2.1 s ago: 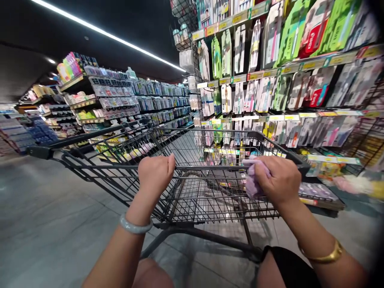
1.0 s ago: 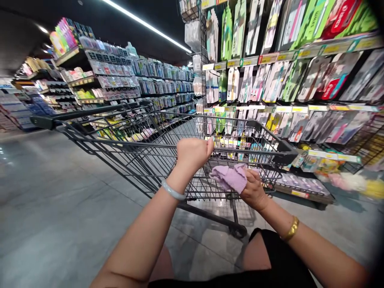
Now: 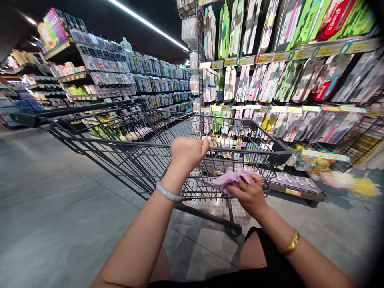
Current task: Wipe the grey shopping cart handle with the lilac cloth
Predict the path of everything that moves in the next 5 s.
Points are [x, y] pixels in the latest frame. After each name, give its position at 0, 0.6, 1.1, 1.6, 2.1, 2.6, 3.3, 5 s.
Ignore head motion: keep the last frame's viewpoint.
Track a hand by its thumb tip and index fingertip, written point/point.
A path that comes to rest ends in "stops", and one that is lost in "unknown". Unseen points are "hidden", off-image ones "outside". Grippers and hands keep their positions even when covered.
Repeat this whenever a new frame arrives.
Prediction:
grey wire shopping cart: [174, 158] [173, 158] [172, 157] [168, 159] [163, 159] [165, 161] [162, 156] [196, 151]
lilac cloth: [232, 179] [240, 181] [249, 173] [244, 187] [223, 186] [267, 172] [247, 156] [251, 145]
left hand: [207, 137]/[197, 149] [206, 137]/[196, 149] [205, 137]/[195, 151] [205, 138]/[194, 149] [197, 136]/[188, 147] [175, 140]/[167, 153] [233, 177]/[231, 169] [230, 191]/[233, 178]
right hand: [228, 183]/[226, 184] [246, 184]/[243, 184] [258, 180]/[254, 178] [251, 194]/[245, 192] [226, 191]/[218, 186] [270, 176]/[265, 170] [254, 161]/[247, 157] [248, 144]/[251, 139]

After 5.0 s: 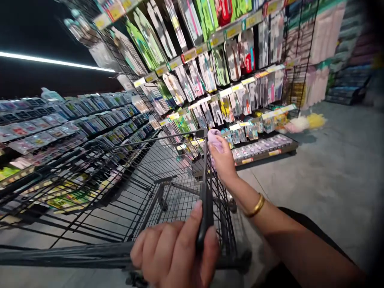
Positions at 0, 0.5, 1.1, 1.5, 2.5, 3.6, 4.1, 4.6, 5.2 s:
grey wire shopping cart: [138, 204] [164, 203] [155, 210] [140, 213] [130, 196] [125, 211] [124, 210] [127, 208] [123, 209]
lilac cloth: [214, 144] [224, 169] [220, 177] [215, 195] [174, 218] [178, 219] [183, 207] [177, 215] [177, 219]
left hand: [204, 225]/[199, 209] [203, 216]/[199, 202] [196, 213]/[191, 200] [181, 213]/[178, 203] [128, 222]/[131, 238] [140, 213]/[143, 207] [126, 217]/[131, 213] [142, 207]/[138, 199] [119, 215]/[125, 212]
right hand: [210, 145]/[212, 138] [217, 165]/[215, 157] [216, 176]/[212, 169] [214, 197]/[214, 191] [175, 236]/[162, 243] [185, 227]/[177, 232] [189, 218]/[183, 216] [184, 227]/[175, 228] [188, 221]/[180, 223]

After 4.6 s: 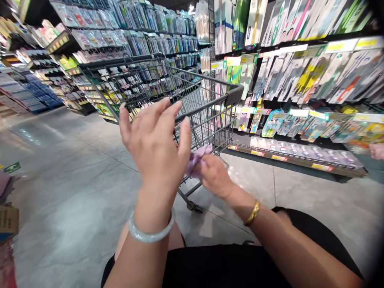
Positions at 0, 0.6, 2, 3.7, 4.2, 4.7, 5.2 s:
grey wire shopping cart: [171, 114] [161, 117] [133, 124] [70, 138] [76, 136] [84, 131] [89, 129]
lilac cloth: [198, 159] [194, 163] [194, 173] hidden [149, 140] [148, 138] [121, 151]
left hand: [188, 122]/[183, 113] [159, 118]/[160, 123] [132, 115]/[131, 110] [122, 129]/[126, 146] [116, 135]/[117, 148] [111, 133]/[112, 144] [89, 130]/[92, 130]
right hand: [200, 171]/[192, 168] [203, 170]/[196, 168] [195, 159]/[194, 155] unknown

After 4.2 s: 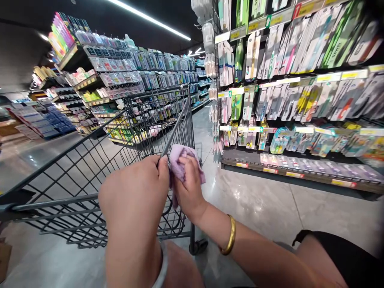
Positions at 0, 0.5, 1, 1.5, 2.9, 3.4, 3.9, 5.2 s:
grey wire shopping cart: [132, 164] [137, 159] [141, 157] [136, 154] [131, 170] [137, 170] [137, 177] [167, 173]
lilac cloth: [183, 164] [181, 161] [163, 176] [150, 172] [171, 158] [170, 159] [169, 168] [243, 127]
left hand: [164, 161]/[159, 172] [159, 160]/[153, 169] [145, 158]/[139, 158] [136, 153]/[130, 162] [84, 167]/[91, 181] [86, 186]/[87, 200] [127, 162]/[134, 162] [119, 174]/[123, 180]
right hand: [177, 176]/[177, 164] [174, 173]/[177, 156] [145, 204]/[146, 178] [157, 171]/[151, 158] [172, 164]/[163, 155] [171, 165]/[160, 156] [173, 161]/[169, 148] [244, 139]/[241, 129]

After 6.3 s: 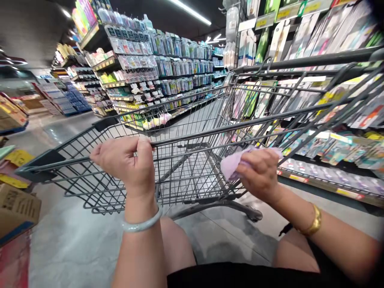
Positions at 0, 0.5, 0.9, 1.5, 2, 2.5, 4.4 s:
grey wire shopping cart: [195, 149] [205, 148] [212, 147] [242, 147] [252, 157] [237, 155] [207, 153]
lilac cloth: [240, 163] [236, 184] [233, 159] [214, 194] [208, 209] [173, 186] hidden
right hand: [237, 170]/[233, 169] [233, 192]/[225, 194] [228, 167]/[224, 163] [222, 193]/[213, 182] [239, 203]/[212, 192] [237, 153]/[243, 129] [175, 152]/[174, 136]

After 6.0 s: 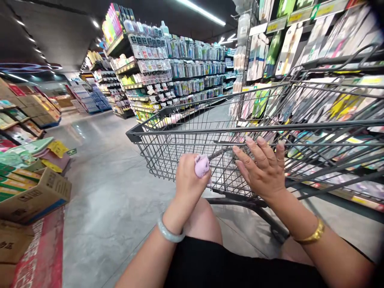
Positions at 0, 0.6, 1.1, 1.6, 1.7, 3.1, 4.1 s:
grey wire shopping cart: [231, 144] [243, 141] [243, 141] [243, 141] [240, 140] [226, 139] [233, 141]
lilac cloth: [202, 166] [216, 175] [223, 179] [296, 157] [272, 150] [285, 165] outside
left hand: [205, 165]/[202, 160] [219, 178]/[219, 172] [227, 176]/[223, 167] [254, 134]/[252, 119] [254, 133]/[248, 116] [276, 149]/[277, 116] [300, 159]/[312, 135]
right hand: [239, 162]/[235, 148] [238, 175]/[232, 166] [240, 194]/[234, 172] [265, 161]/[291, 147] [257, 163]/[260, 157] [292, 170]/[292, 161] [376, 162]/outside

